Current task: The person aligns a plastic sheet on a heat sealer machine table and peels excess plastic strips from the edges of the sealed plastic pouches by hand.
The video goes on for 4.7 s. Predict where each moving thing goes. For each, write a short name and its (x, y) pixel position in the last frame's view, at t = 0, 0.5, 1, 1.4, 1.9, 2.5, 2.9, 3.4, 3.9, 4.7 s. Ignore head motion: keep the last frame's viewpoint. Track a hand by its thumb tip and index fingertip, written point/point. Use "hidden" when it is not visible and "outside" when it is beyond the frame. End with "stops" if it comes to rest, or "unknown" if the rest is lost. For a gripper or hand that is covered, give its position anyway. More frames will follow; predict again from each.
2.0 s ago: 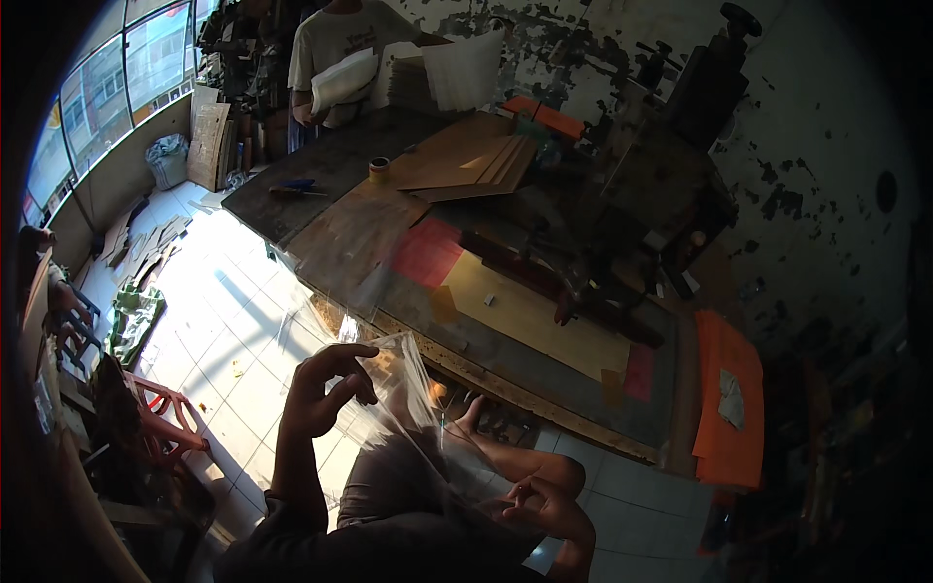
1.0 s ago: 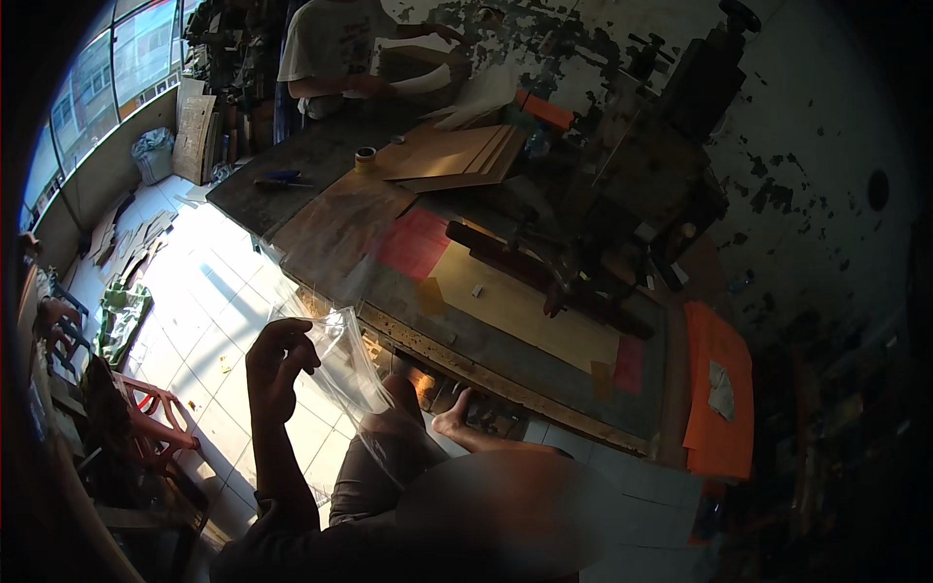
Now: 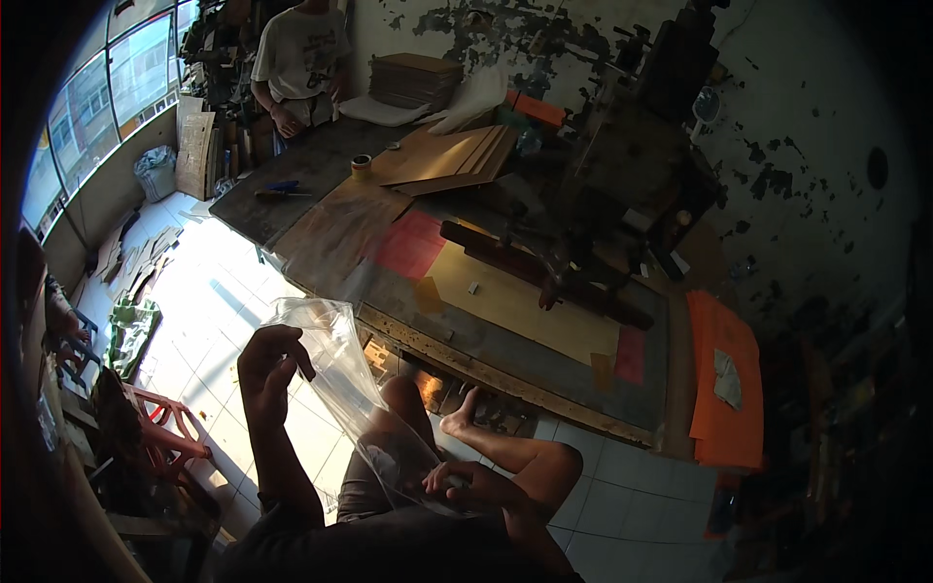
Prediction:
clear plastic sheet: (372, 408) (409, 423) (414, 409) (393, 410) (400, 414) (415, 421) (428, 434) (451, 476) (493, 483) (505, 471)
left hand: (291, 362)/(294, 329) (340, 346)/(344, 363) (333, 347)/(335, 353) (315, 345)/(301, 341) (323, 360)/(306, 351) (341, 374)/(317, 364) (376, 373)/(350, 364) (473, 464)/(476, 454) (492, 447)/(516, 432) (511, 426)/(515, 413)
right hand: (446, 494)/(430, 486) (501, 480)/(504, 474) (504, 477)/(504, 472) (498, 472)/(500, 468) (495, 475)/(496, 469) (503, 470)/(501, 467) (538, 467)/(549, 464) (478, 470)/(496, 440) (521, 444)/(534, 426) (552, 415)/(559, 415)

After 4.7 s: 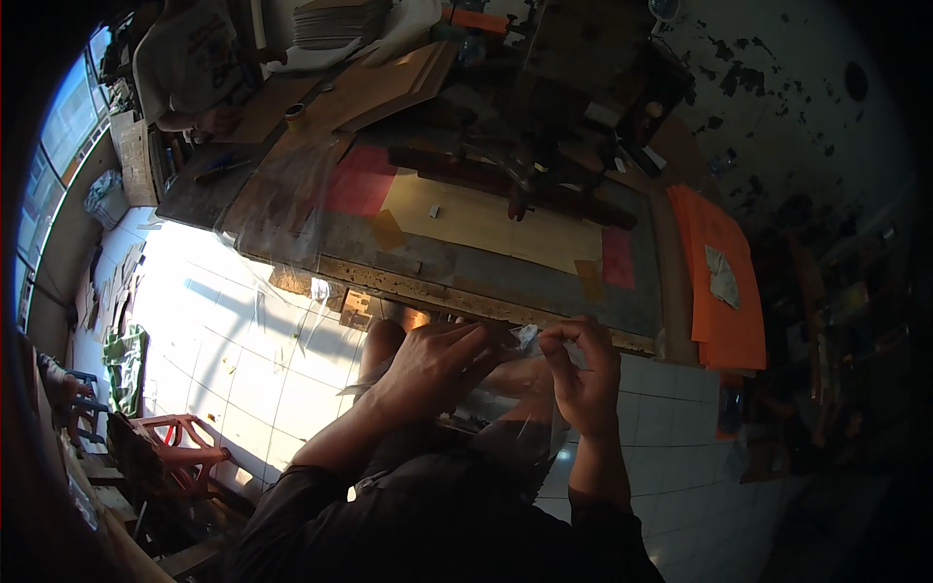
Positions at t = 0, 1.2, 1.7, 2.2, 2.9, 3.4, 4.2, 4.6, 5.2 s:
clear plastic sheet: (503, 411) (502, 354) (503, 354) (507, 356) (515, 350) (515, 346) (506, 338) (487, 323) (483, 325)
left hand: (500, 358)/(501, 343) (425, 262)/(427, 227) (408, 247)/(418, 234) (413, 241)/(412, 215) (419, 227)/(435, 232) (404, 220)/(421, 225) (380, 227)/(396, 232) (344, 228)/(361, 230) (333, 235)/(350, 234)
right hand: (543, 339)/(551, 338) (639, 287)/(626, 286) (643, 292)/(631, 296) (659, 293)/(648, 297) (678, 292)/(662, 291) (679, 292)/(664, 290) (663, 287)/(648, 285) (635, 306)/(644, 280) (619, 313)/(628, 296)

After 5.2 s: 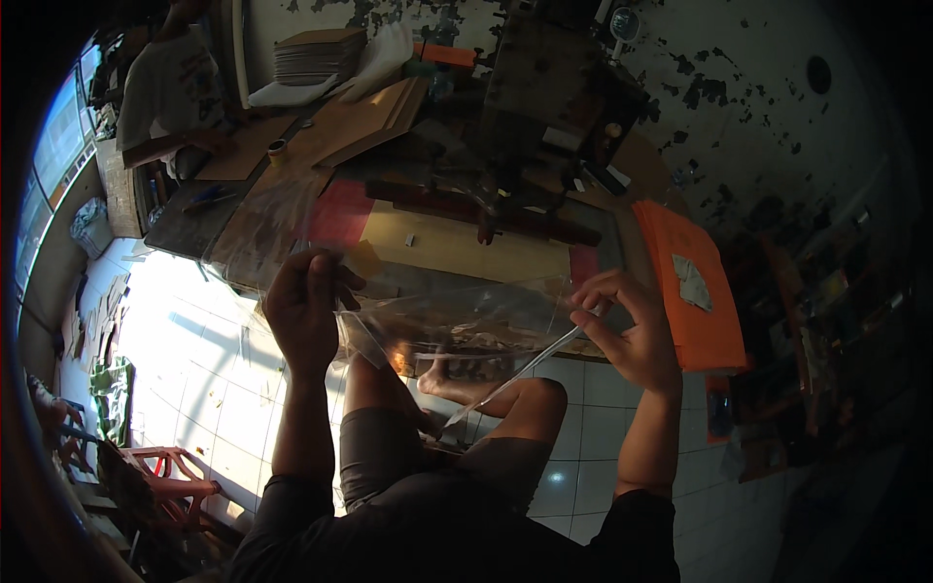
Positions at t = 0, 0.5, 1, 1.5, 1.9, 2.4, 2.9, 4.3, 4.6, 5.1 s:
clear plastic sheet: (455, 332) (449, 317) (449, 342) (446, 351) (447, 354) (445, 349) (444, 353) (487, 356) (485, 353) (464, 340)
left hand: (320, 257)/(335, 257) (318, 255)/(332, 254) (314, 249)/(327, 246) (304, 250)/(322, 248) (307, 250)/(327, 260) (305, 255)/(325, 262) (302, 254)/(323, 263) (399, 271)/(411, 272) (388, 258)/(400, 261) (399, 253)/(404, 261)
right hand: (581, 315)/(587, 299) (567, 319)/(573, 303) (572, 308)/(580, 305) (585, 294)/(586, 297) (582, 299)/(588, 295) (580, 307)/(569, 282) (575, 321)/(574, 316) (627, 291)/(620, 284) (617, 293)/(612, 287) (566, 292)/(562, 292)

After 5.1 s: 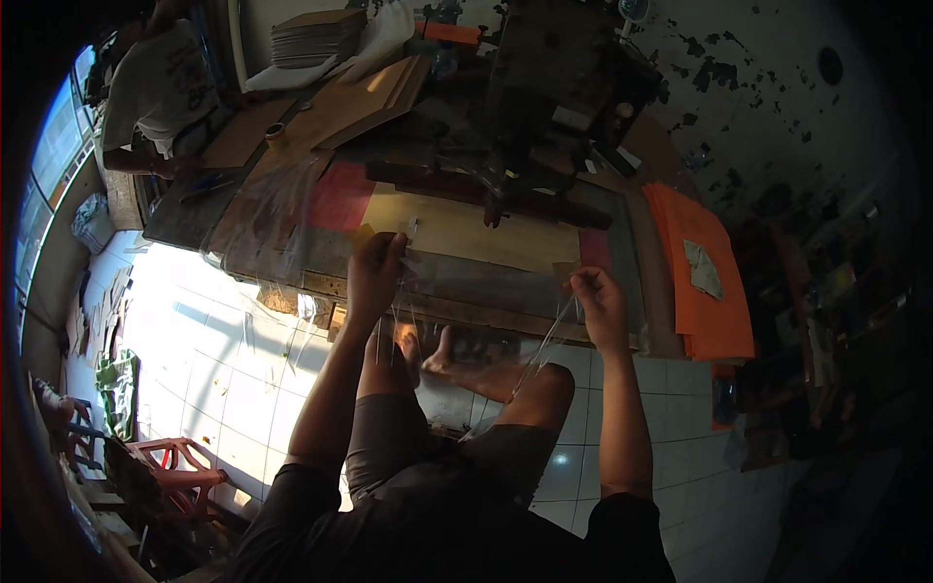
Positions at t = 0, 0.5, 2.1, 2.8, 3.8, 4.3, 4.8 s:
clear plastic sheet: (469, 328) (464, 359) (482, 307) (481, 323) (480, 309) stops
left hand: (401, 237)/(407, 245) (400, 278)/(399, 278) (422, 226)/(418, 225) (420, 238)/(418, 233) (420, 225)/(421, 217) stops
right hand: (576, 278)/(572, 277) (549, 316)/(553, 314) (551, 247)/(562, 245) (554, 263)/(553, 254) (556, 245)/(554, 239) stops

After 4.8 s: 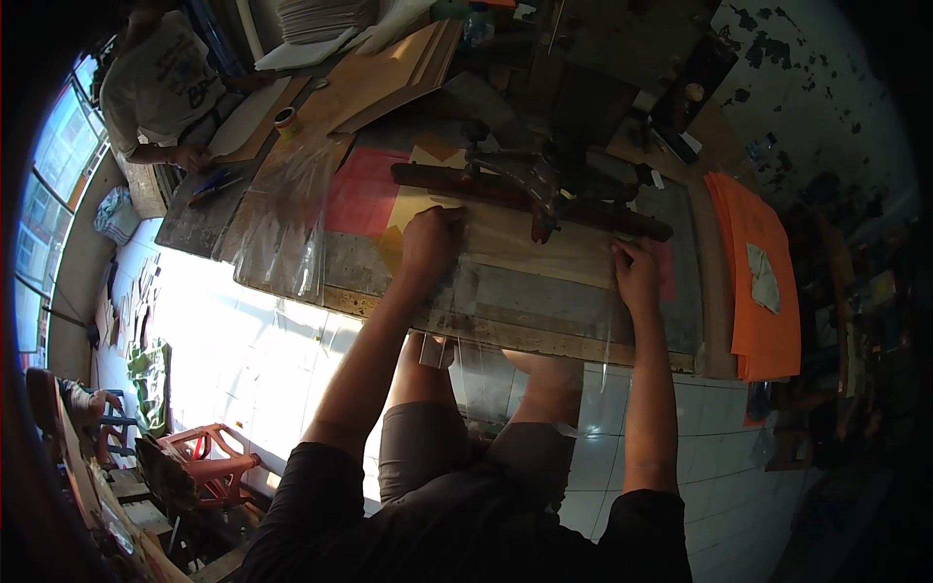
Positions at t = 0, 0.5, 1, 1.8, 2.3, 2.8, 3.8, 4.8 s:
clear plastic sheet: (525, 318) (523, 311) (530, 302) (519, 298) stops
left hand: (461, 221)/(461, 212) (459, 221)/(460, 214) (437, 277)/(437, 253) (415, 337)/(406, 310) stops
right hand: (617, 247)/(616, 238) (615, 247)/(613, 239) (641, 307)/(639, 291) (628, 367)/(654, 352) (623, 362)/(654, 352) stops

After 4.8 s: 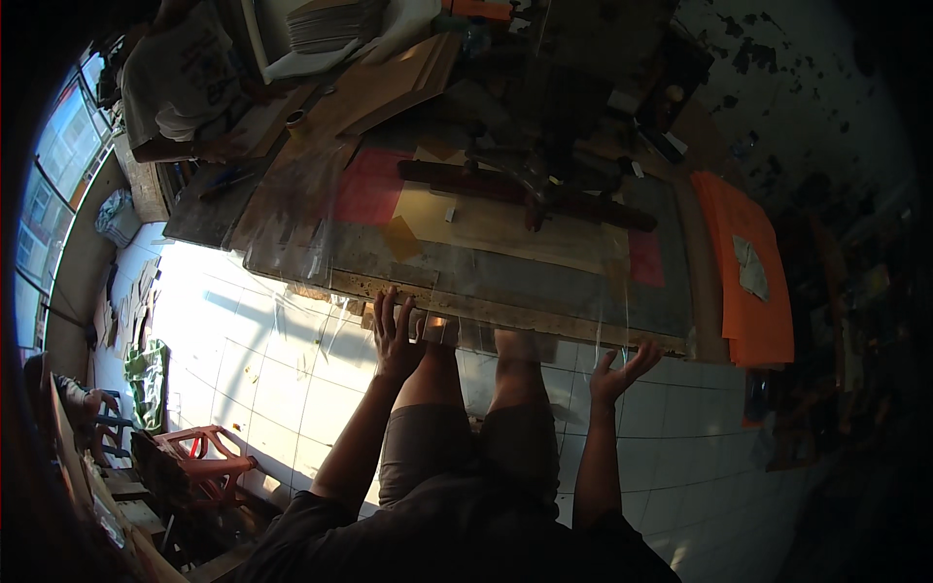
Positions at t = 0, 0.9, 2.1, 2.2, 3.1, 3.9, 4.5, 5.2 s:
clear plastic sheet: (516, 286) (516, 286) (516, 287) (516, 287) (526, 285) (541, 313) (542, 331) (549, 385)
right hand: (615, 349)/(648, 340) (615, 351)/(649, 340) (616, 350)/(648, 340) (615, 350)/(648, 340) (621, 357)/(648, 339) (617, 254)/(625, 256) (655, 311)/(647, 313) (707, 370)/(693, 362)

